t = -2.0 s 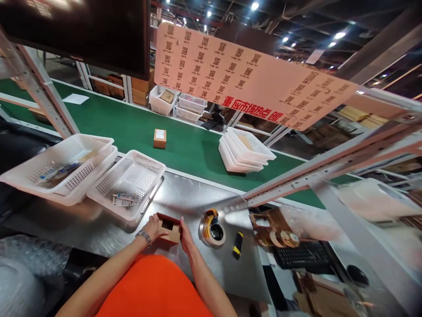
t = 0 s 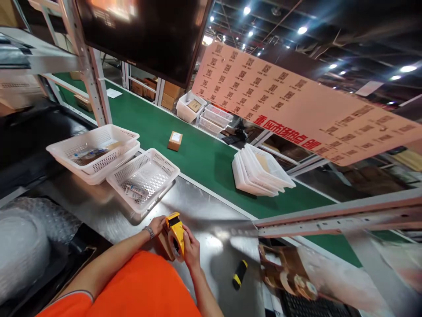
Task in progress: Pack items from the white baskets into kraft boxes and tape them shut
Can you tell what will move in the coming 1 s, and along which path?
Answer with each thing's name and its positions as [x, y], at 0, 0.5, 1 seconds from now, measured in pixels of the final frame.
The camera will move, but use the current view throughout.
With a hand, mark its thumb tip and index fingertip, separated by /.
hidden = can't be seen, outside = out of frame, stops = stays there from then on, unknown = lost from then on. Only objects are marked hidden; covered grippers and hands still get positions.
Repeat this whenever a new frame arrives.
yellow tape dispenser: [175, 235] [176, 236] [176, 244]
left hand: [170, 218]/[169, 223] [173, 210]/[166, 222] [162, 216]/[158, 224]
right hand: [185, 231]/[179, 229] [179, 236]/[178, 229] [179, 257]/[176, 238]

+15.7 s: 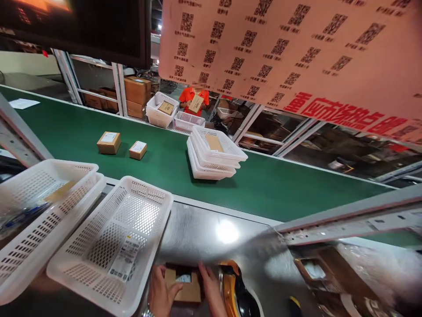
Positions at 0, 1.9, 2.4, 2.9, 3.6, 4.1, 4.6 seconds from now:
small kraft cardboard box: [184, 284] outside outside outside outside outside outside
yellow tape dispenser: [236, 291] outside outside outside outside outside outside
left hand: [173, 282]/[168, 269] [189, 311]/[186, 315] [187, 287]/[186, 312] [194, 293]/outside [179, 302]/outside [177, 300]/[176, 308] [187, 306]/outside
right hand: [200, 261]/[196, 265] outside unknown

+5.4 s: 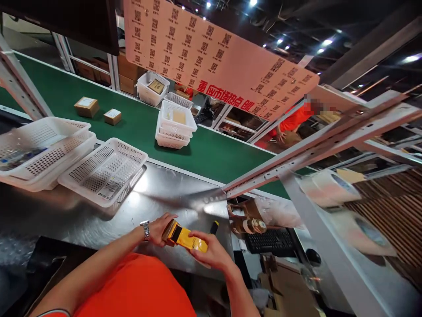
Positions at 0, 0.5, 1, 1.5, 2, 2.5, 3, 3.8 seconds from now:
small kraft cardboard box: [152, 227] [150, 227] [152, 224] [154, 225] [147, 232] [152, 231] [162, 236] [156, 220]
yellow tape dispenser: [186, 239] [165, 234] [151, 232] [151, 237] [166, 240] [170, 235] [176, 243] [186, 228]
right hand: [191, 251]/[186, 239] [168, 249]/[164, 235] [150, 240]/[151, 233] [154, 234]/[154, 223] [169, 252]/[168, 239] [174, 241]/[172, 233] [178, 248]/[176, 238] [211, 229]/[214, 228]

